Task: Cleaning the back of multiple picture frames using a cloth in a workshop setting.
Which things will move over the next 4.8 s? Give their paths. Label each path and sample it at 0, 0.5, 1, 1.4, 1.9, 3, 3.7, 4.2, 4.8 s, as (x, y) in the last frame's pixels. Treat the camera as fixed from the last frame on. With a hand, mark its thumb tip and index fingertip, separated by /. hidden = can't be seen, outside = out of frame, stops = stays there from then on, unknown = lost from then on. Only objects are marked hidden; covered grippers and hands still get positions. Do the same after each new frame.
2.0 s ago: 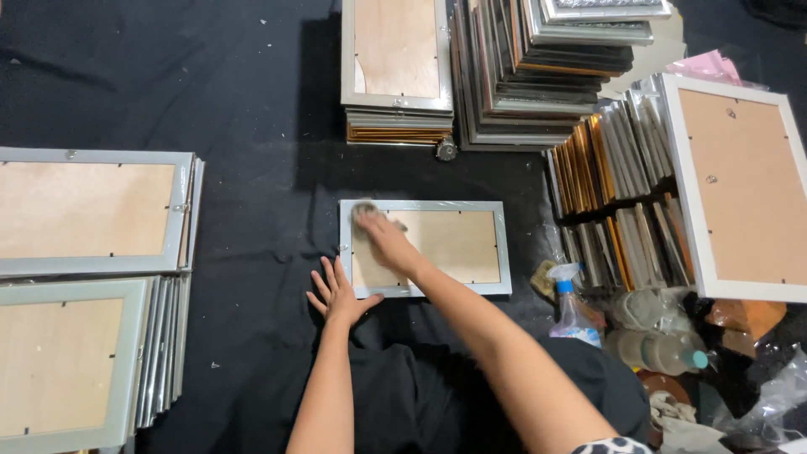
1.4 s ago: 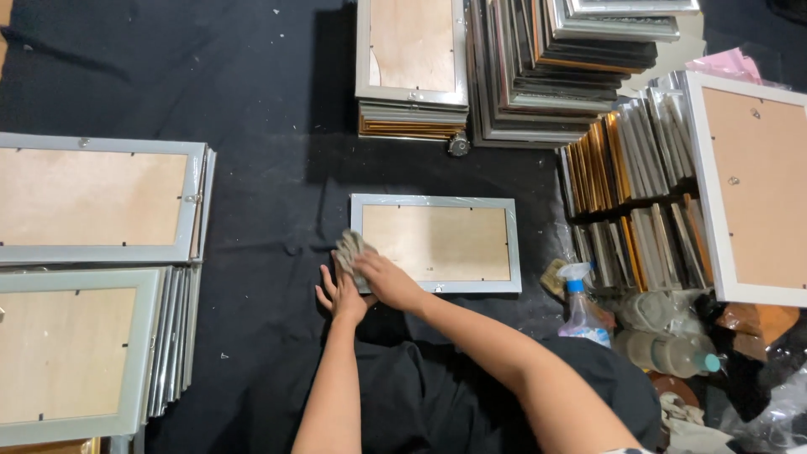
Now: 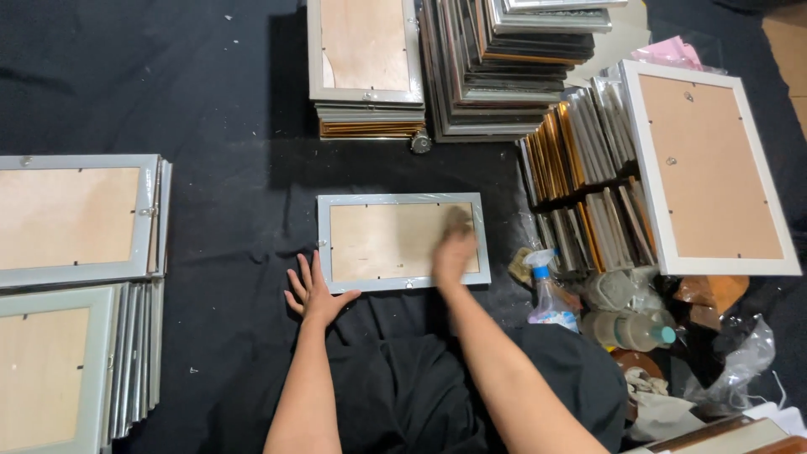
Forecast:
crumpled grey-beige cloth: (456, 222) (476, 217) (463, 232) (454, 234) (419, 245) (323, 222) (345, 187) (488, 209) (465, 221)
right hand: (449, 238)/(456, 223) (462, 231)/(468, 230) (453, 251)/(451, 250) (454, 256)/(447, 253) (432, 274)/(417, 260) (337, 240)/(326, 221) (335, 212)/(332, 196) (473, 223)/(483, 214) (464, 242)/(461, 234)

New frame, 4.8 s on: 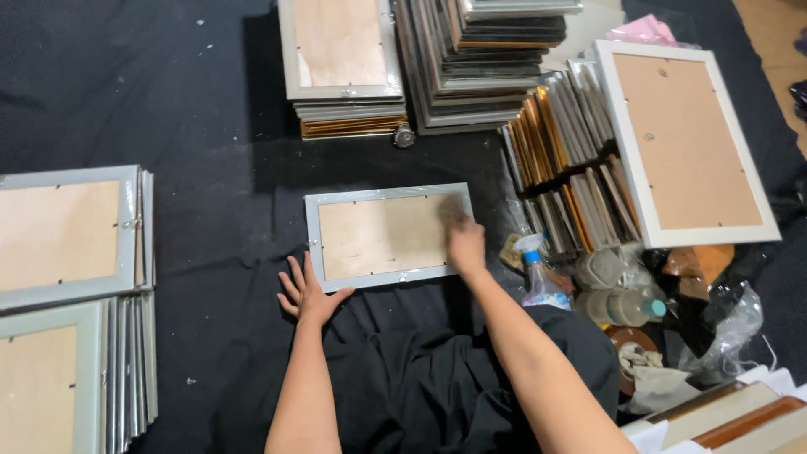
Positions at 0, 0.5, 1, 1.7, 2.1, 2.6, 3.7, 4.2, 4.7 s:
crumpled grey-beige cloth: (453, 212) (349, 264) (359, 280) (460, 197) (479, 249) (350, 190) (319, 256) (471, 240) (464, 246)
right hand: (452, 233)/(449, 225) (362, 284)/(348, 271) (376, 306)/(355, 288) (465, 227)/(458, 205) (489, 249)/(479, 232) (346, 215)/(331, 202) (329, 280)/(312, 273) (466, 259)/(457, 246) (468, 264)/(456, 255)

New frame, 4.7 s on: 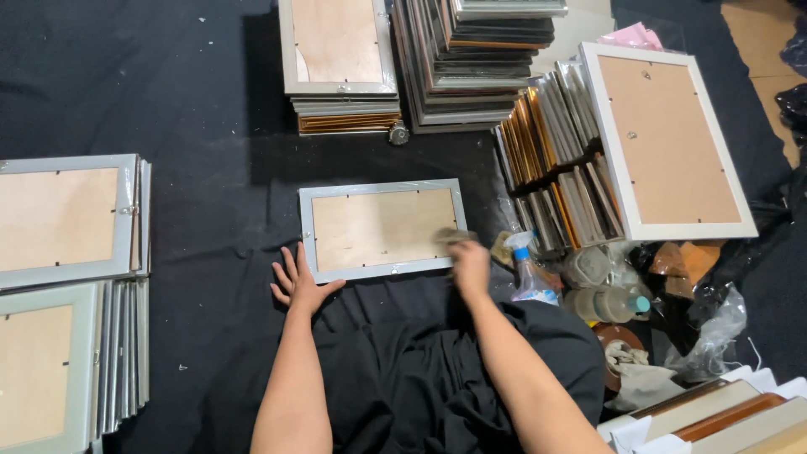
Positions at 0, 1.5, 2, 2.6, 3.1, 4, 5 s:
crumpled grey-beige cloth: (454, 240) (420, 178) (397, 178) (411, 184) (327, 214) (435, 225) (339, 254)
left hand: (344, 281)/(300, 242) (347, 277)/(305, 241) (347, 275)/(305, 240) (347, 277)/(305, 241) (346, 279)/(305, 242) (348, 273)/(303, 238) (324, 257)/(317, 232)
right hand: (458, 257)/(446, 249) (411, 170)/(423, 167) (388, 199)/(386, 189) (414, 170)/(417, 176) (322, 230)/(318, 219) (425, 241)/(426, 229) (456, 241)/(460, 221)

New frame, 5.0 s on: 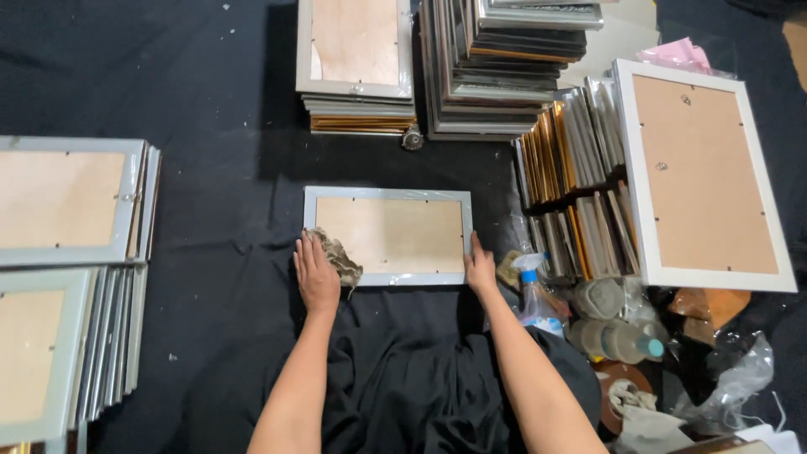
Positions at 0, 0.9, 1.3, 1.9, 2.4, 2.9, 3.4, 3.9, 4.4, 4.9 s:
crumpled grey-beige cloth: (338, 259) (316, 251) (312, 231) (327, 259) (360, 226) (355, 230) (356, 201) (391, 241) (410, 253) (454, 214)
left hand: (322, 260)/(316, 235) (309, 256)/(317, 230) (307, 242)/(315, 216) (315, 269)/(332, 248) (352, 230)/(365, 209) (346, 244)/(361, 210) (351, 209)/(356, 179) (394, 244)/(404, 231) (404, 258)/(424, 242) (450, 226)/(464, 205)

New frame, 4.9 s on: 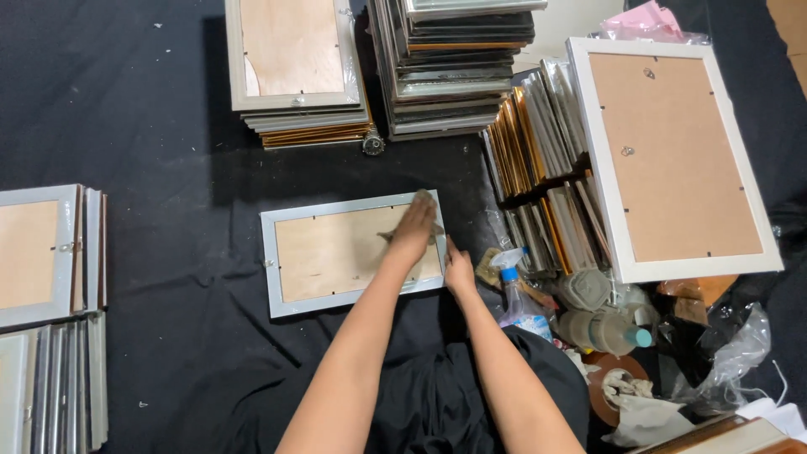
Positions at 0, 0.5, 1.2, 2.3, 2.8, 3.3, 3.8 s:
crumpled grey-beige cloth: (425, 214) (289, 233) (349, 192) (416, 216) (416, 192) (445, 238) (424, 276)
left hand: (422, 227)/(435, 204) (287, 244)/(281, 220) (350, 210)/(351, 179) (431, 207)/(424, 197) (412, 215)/(424, 186) (433, 247)/(449, 232) (414, 293)/(432, 282)
right hand: (445, 255)/(445, 237) (442, 254)/(444, 234) (442, 252)/(443, 233) (443, 253)/(442, 233) (445, 251)/(444, 231) (470, 231)/(460, 227) (453, 238)/(454, 227)

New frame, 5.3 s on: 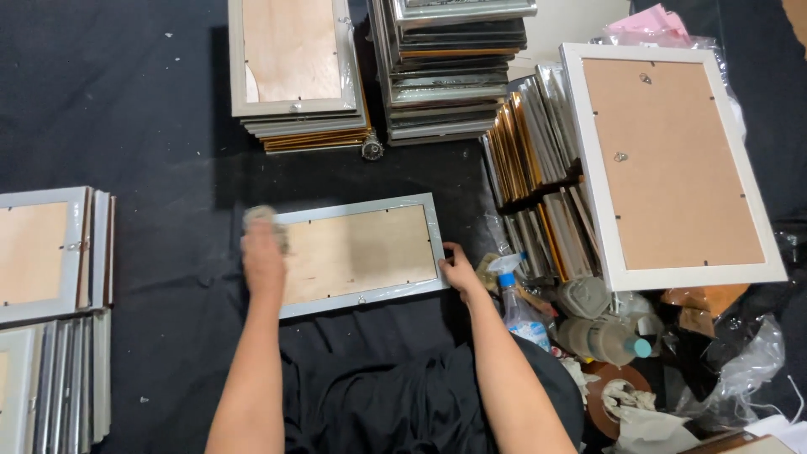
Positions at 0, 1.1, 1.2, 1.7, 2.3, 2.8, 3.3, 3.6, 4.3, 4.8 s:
crumpled grey-beige cloth: (265, 224) (333, 237) (398, 235) (276, 265) (392, 275) (311, 305) (443, 280) (452, 276) (301, 216) (268, 294)
left hand: (268, 235)/(264, 216) (344, 244)/(341, 224) (407, 243)/(405, 229) (273, 286)/(282, 261) (390, 287)/(405, 271) (301, 322)/(318, 307) (444, 286)/(455, 274) (445, 276)/(452, 270) (297, 229)/(299, 212) (272, 311)/(262, 285)
right hand: (439, 260)/(441, 246) (441, 256)/(443, 243) (442, 257)/(444, 243) (442, 255)/(444, 242) (442, 254)/(444, 240) (442, 253)/(444, 240) (453, 248)/(444, 243) (480, 238)/(452, 245) (440, 250)/(448, 247) (442, 254)/(446, 250)

